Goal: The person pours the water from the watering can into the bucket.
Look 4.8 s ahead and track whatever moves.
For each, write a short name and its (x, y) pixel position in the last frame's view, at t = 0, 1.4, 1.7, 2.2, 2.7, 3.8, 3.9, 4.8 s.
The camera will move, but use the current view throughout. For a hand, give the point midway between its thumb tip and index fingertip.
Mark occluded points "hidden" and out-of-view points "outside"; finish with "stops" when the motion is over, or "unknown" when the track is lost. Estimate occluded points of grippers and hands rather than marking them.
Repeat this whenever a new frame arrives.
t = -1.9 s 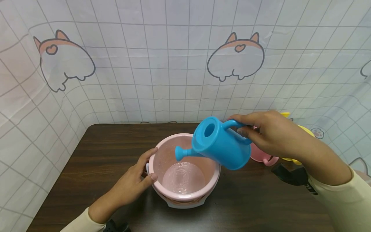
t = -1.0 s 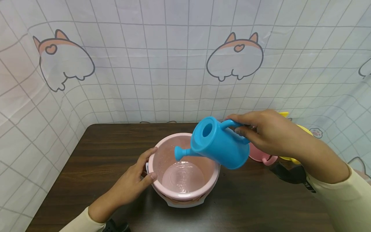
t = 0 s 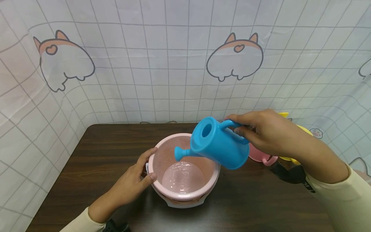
blue watering can: (220, 144) (219, 144) (219, 144) (219, 144) (218, 144) (214, 144) (214, 144) (208, 147)
right hand: (228, 127) (226, 126) (225, 126) (225, 124) (226, 125) (217, 124) (215, 125) (204, 127)

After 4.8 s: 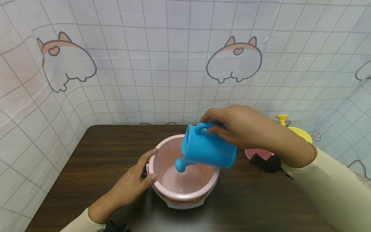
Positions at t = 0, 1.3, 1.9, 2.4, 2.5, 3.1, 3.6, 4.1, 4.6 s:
blue watering can: (209, 147) (204, 153) (204, 154) (209, 150) (210, 150) (221, 149) (231, 150) (237, 154) (240, 141)
right hand: (204, 128) (190, 134) (191, 135) (204, 132) (207, 131) (232, 131) (253, 139) (262, 151) (258, 150)

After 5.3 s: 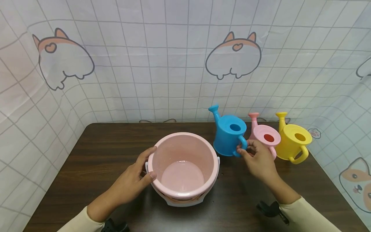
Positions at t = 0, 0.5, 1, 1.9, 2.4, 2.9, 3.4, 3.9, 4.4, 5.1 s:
right hand: (237, 146) (235, 146) (234, 147) (235, 148) (250, 147) (267, 149) (270, 151) (266, 155) (266, 155) (272, 153)

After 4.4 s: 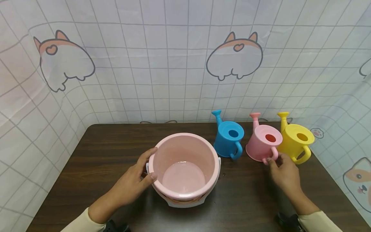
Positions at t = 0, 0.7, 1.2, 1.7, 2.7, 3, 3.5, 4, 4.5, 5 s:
pink watering can: (264, 142) (264, 142) (273, 137) (272, 137) (256, 140) (253, 142) (248, 145) (243, 147) (239, 148) (238, 147)
right hand: (267, 156) (274, 154) (286, 148) (288, 146) (277, 144) (274, 144) (270, 143) (265, 143) (261, 142) (259, 139)

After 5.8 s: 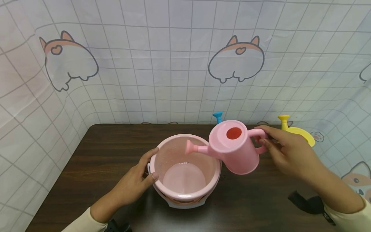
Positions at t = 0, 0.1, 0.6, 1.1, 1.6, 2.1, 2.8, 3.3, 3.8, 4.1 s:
right hand: (253, 138) (252, 138) (249, 136) (247, 135) (245, 135) (245, 136) stops

